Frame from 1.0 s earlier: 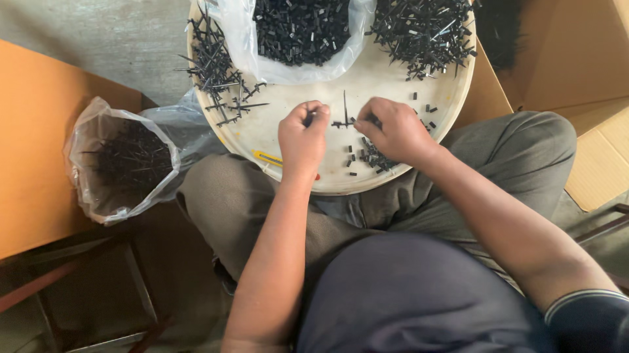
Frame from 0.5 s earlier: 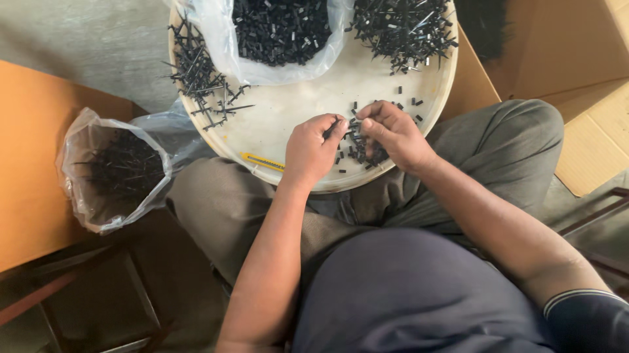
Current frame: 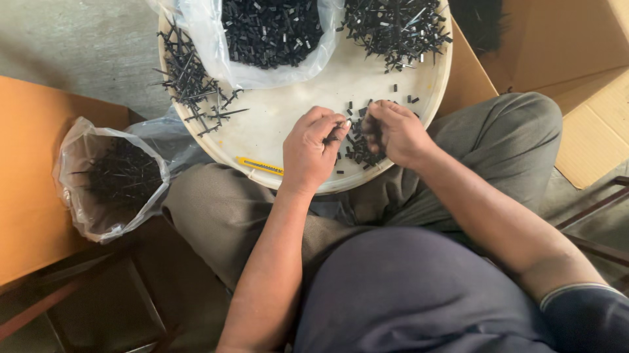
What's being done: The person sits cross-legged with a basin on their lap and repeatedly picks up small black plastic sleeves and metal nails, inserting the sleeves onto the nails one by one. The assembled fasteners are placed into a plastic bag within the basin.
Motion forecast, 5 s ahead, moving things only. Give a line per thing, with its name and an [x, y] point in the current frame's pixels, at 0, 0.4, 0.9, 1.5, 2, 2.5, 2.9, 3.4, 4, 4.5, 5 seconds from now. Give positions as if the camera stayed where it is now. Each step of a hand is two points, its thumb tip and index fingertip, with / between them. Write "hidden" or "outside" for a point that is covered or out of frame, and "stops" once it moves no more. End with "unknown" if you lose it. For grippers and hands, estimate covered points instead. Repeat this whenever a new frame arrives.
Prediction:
black plastic spike with sleeves: [339, 128] [336, 125] [327, 123] [318, 120] [343, 126] [344, 133] [316, 128] [303, 133] hidden hidden hidden
left hand: [346, 126]/[343, 120] [339, 121]/[332, 127] [333, 118]/[324, 130] [326, 110]/[327, 128] [346, 123]/[332, 133] [343, 130]/[334, 130] [313, 110]/[315, 121] [304, 117]/[298, 118] [179, 73]/[167, 79] [208, 105]/[159, 89] [390, 80]/[399, 43]
right hand: [374, 105]/[372, 117] [350, 135]/[360, 132] [348, 144]/[357, 139] [367, 113]/[369, 120] [355, 124]/[359, 124] [357, 127]/[354, 133] [387, 101]/[394, 101] [400, 113]/[398, 104] [381, 119]/[380, 112] [369, 140]/[368, 134] [373, 136]/[372, 129]

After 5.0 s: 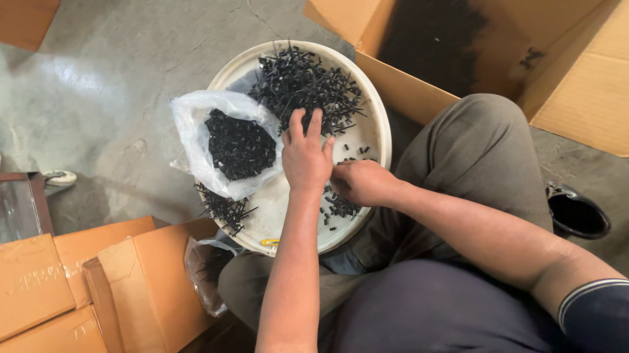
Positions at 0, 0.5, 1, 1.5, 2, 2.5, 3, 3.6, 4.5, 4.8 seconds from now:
black plastic spike with sleeves: hidden [304, 182] [315, 189] [323, 191] [330, 189] [307, 189] [320, 190] [327, 189] [302, 203] [298, 196]
left hand: [331, 141]/[318, 116] [308, 185]/[306, 182] [313, 194]/[315, 191] [313, 198]/[310, 198] [316, 198]/[313, 195] [304, 186]/[308, 195] [313, 192]/[311, 196] [325, 197]/[317, 197] [297, 186]/[299, 196] [293, 184]/[294, 184]
right hand: [337, 188]/[338, 182] [332, 179]/[331, 174] [325, 192]/[320, 181] [335, 183]/[342, 183] [341, 183]/[345, 189] [336, 175]/[331, 174] [329, 191]/[334, 186] [327, 177]/[341, 188] [326, 199]/[328, 198] [349, 163]/[345, 160]

